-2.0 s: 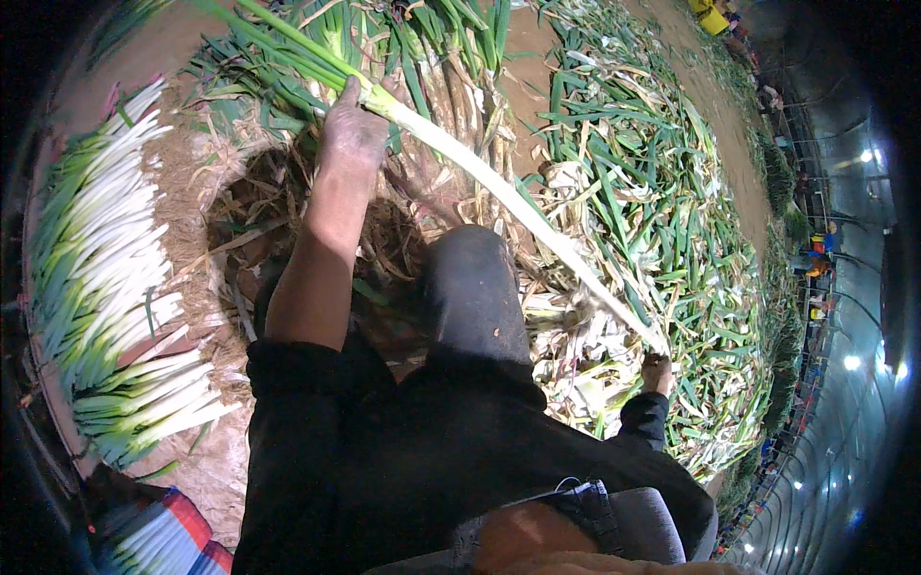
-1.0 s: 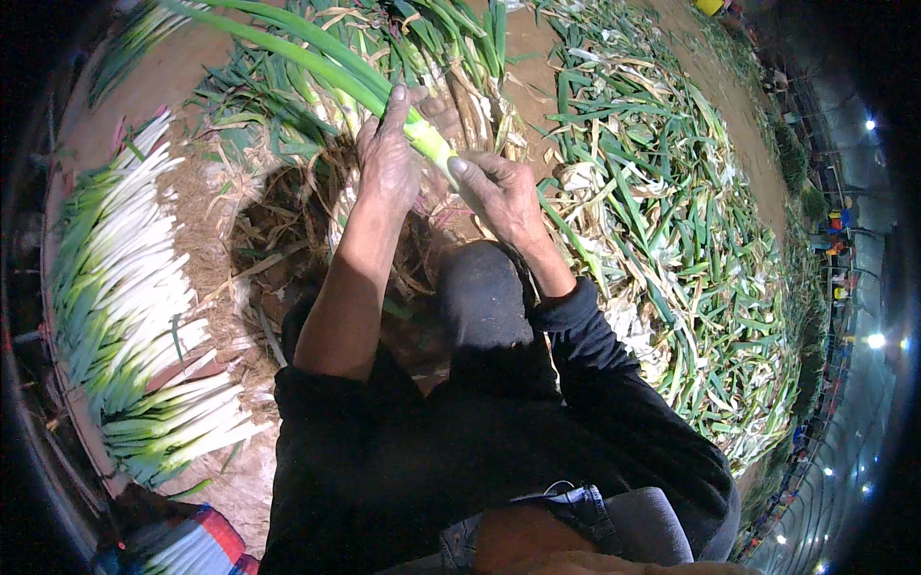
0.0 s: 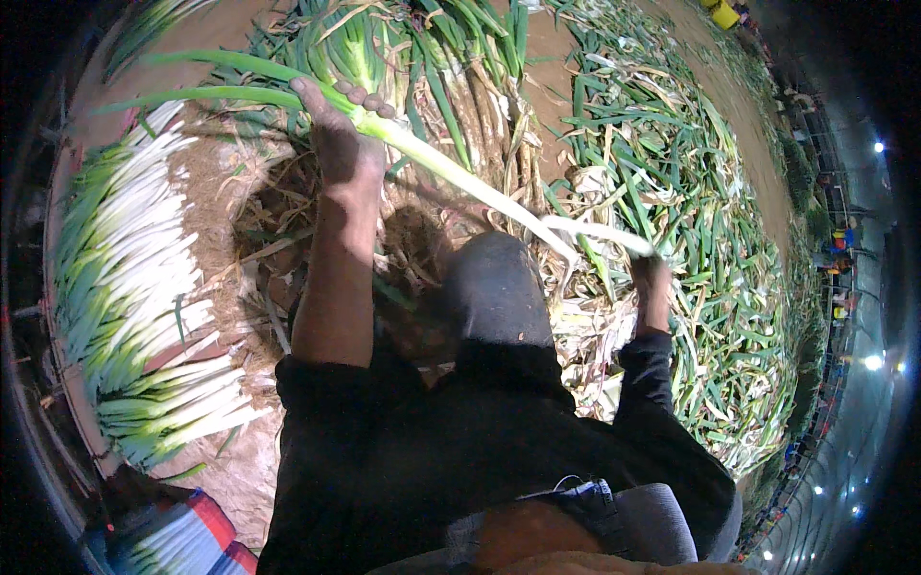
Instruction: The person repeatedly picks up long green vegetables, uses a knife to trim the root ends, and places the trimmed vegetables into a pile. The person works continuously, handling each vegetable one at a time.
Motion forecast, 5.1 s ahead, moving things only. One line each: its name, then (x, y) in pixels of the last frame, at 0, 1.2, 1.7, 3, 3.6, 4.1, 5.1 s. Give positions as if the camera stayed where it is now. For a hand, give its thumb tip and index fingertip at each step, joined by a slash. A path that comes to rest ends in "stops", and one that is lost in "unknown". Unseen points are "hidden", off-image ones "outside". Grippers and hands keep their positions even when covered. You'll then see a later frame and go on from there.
long green onion: (410, 145) (440, 151) (433, 153) (445, 151) (482, 154) (459, 170) (451, 116)
left hand: (294, 84)/(351, 90) (378, 70)/(419, 92) (295, 79)/(348, 89) (362, 81)/(404, 104) (417, 90)/(424, 77) (378, 87)/(401, 86) (494, 134)/(458, 109)
right hand: (632, 252)/(639, 248) (485, 137)/(468, 143) (657, 278)/(648, 277) (483, 159)/(474, 148) (536, 240)/(525, 239) (570, 296)/(559, 285) (559, 360)/(553, 357)

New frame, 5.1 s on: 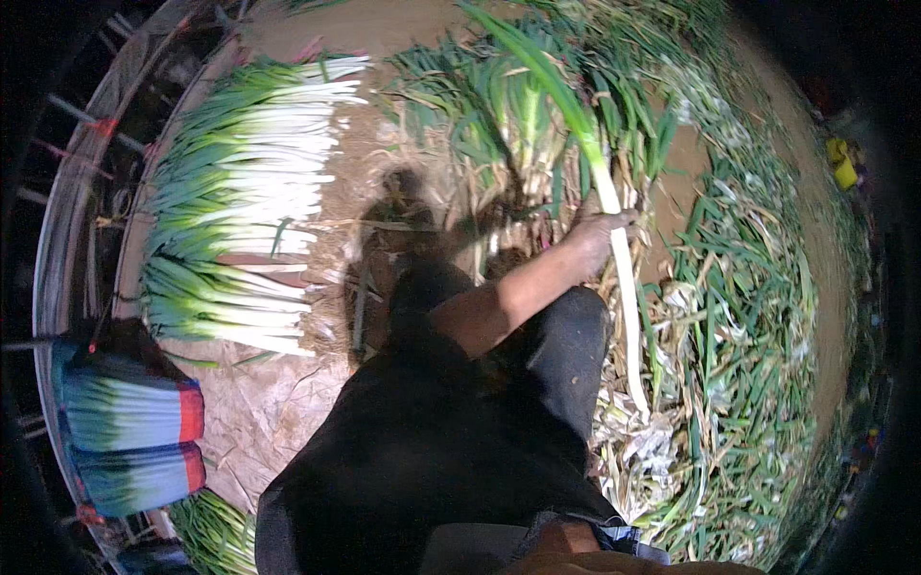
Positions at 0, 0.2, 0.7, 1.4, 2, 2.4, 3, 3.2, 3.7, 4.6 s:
long green onion: (606, 187) (580, 151) hidden hidden hidden hidden hidden hidden hidden hidden
thick leafy green onion: hidden hidden hidden hidden (608, 185) (615, 187) (628, 299) (647, 315) (612, 257) (577, 224)
left hand: (632, 214)/(612, 185) (586, 137)/(558, 115) (428, 147)/(429, 147) (502, 160)/(504, 155) (494, 154)/(506, 160) (521, 160)/(526, 166) (615, 208)/(617, 226) (642, 215)/(647, 219) (617, 177)/(627, 179) (503, 119)/(541, 132)
right hand: (590, 450)/(586, 446) (589, 438)/(586, 434) (579, 428)/(576, 426) (589, 317)/(592, 319) (588, 225)/(600, 223) (608, 210)/(617, 213) (655, 477)/(666, 448) (651, 476)/(665, 449) (627, 240)/(616, 242) (722, 513)/(717, 510)

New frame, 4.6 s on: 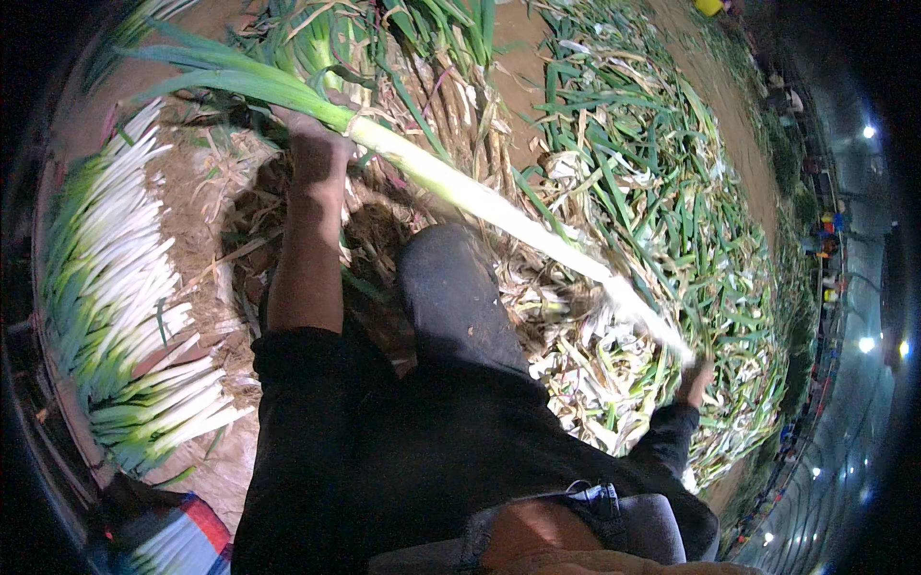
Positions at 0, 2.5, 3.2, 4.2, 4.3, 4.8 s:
thick leafy green onion: (403, 155) (403, 134) (431, 125) (420, 131) (424, 131) (360, 120)
outer onion leaf: hidden hidden hidden (499, 82) (512, 90) (651, 318)
left hand: (269, 97)/(318, 86) (289, 88)/(339, 74) (360, 73)/(391, 76) (397, 99)/(393, 83) (391, 102)/(390, 82) (286, 77)/(302, 77)
right hand: (702, 351)/(695, 349) (653, 254)/(662, 245) (445, 111)/(456, 112) (481, 116)/(468, 123) (499, 122)/(481, 128) (673, 352)/(682, 344)

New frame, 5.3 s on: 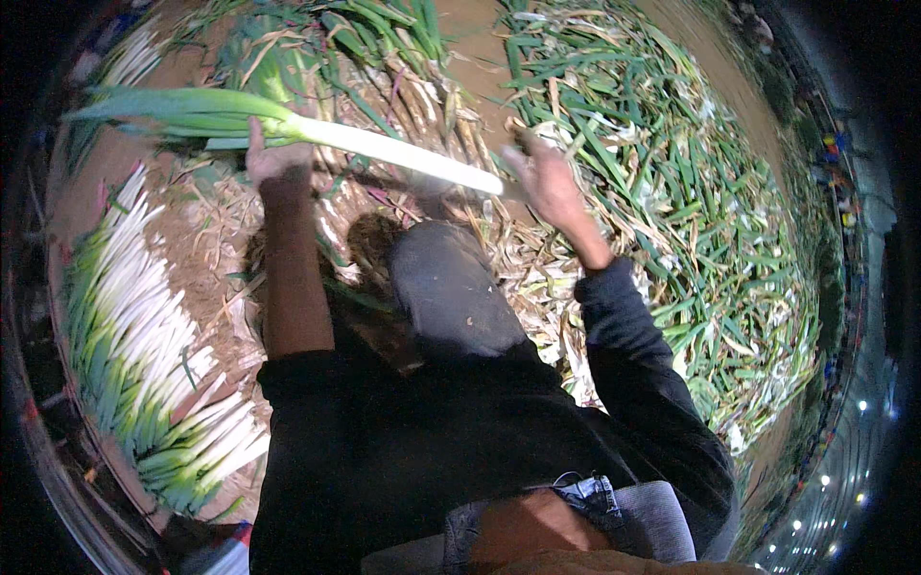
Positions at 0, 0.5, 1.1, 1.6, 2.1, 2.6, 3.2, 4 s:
thick leafy green onion: (331, 135) (324, 144) (337, 152) (351, 162) (361, 165) (374, 172) (363, 176) (375, 194)
left hand: (249, 122)/(268, 106) (292, 103)/(289, 105) (270, 109)/(283, 92) (251, 122)/(294, 92) (256, 129)/(300, 108) (259, 116)/(311, 106) (231, 134)/(276, 114) (209, 153)/(235, 156)
right hand: (506, 154)/(521, 134) (370, 161)/(411, 180) (390, 159)/(411, 199) (421, 195)/(423, 198) (445, 170)/(458, 167) (433, 189)/(448, 198) (483, 234)/(482, 224) (621, 230)/(617, 238)

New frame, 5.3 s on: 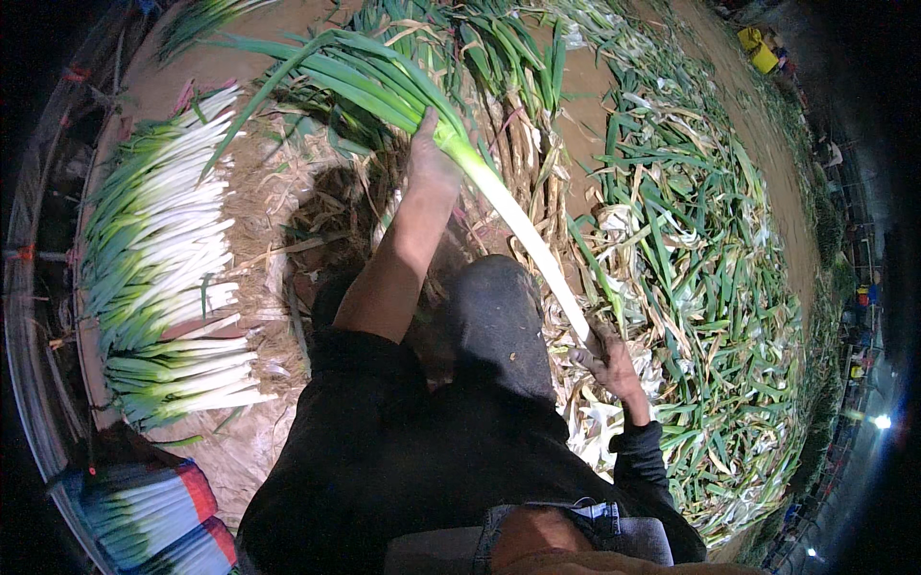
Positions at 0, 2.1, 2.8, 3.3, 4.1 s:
thick leafy green onion: (486, 180) (459, 174) (502, 162) (507, 169) (209, 318)
left hand: (428, 109)/(447, 107) (382, 114)/(401, 116) (424, 97)/(445, 88) (426, 112)/(443, 114) (50, 370)/(55, 341)
right hand: (575, 352)/(590, 321) (667, 349)/(690, 331) (649, 342)/(622, 350) (693, 352)/(680, 350) (545, 258)/(527, 247)

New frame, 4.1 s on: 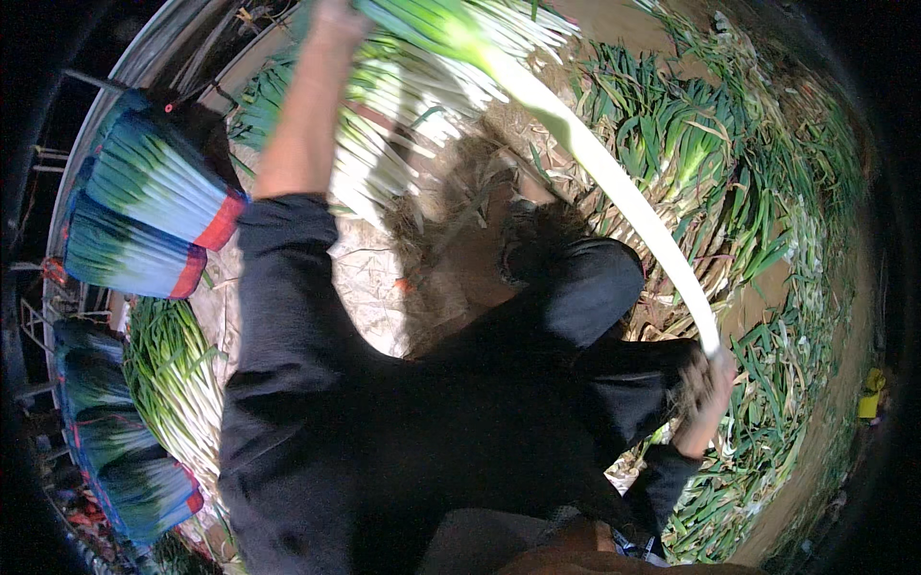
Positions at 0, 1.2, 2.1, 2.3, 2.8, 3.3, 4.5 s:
green onion with muddy stalk: hidden hidden (747, 231) (747, 231) (747, 231) (746, 259) (746, 377)
left hand: outside (643, 166)/(652, 170) (666, 138)/(673, 145) (669, 138)/(675, 146) (674, 153)/(684, 161) (679, 166)/(688, 174) (712, 261)/(711, 265)
right hand: (715, 349)/(704, 334) (737, 350)/(729, 338) (620, 245)/(626, 250) (616, 248)/(633, 238) (659, 261)/(662, 263) (692, 286)/(695, 290) (649, 459)/(662, 459)

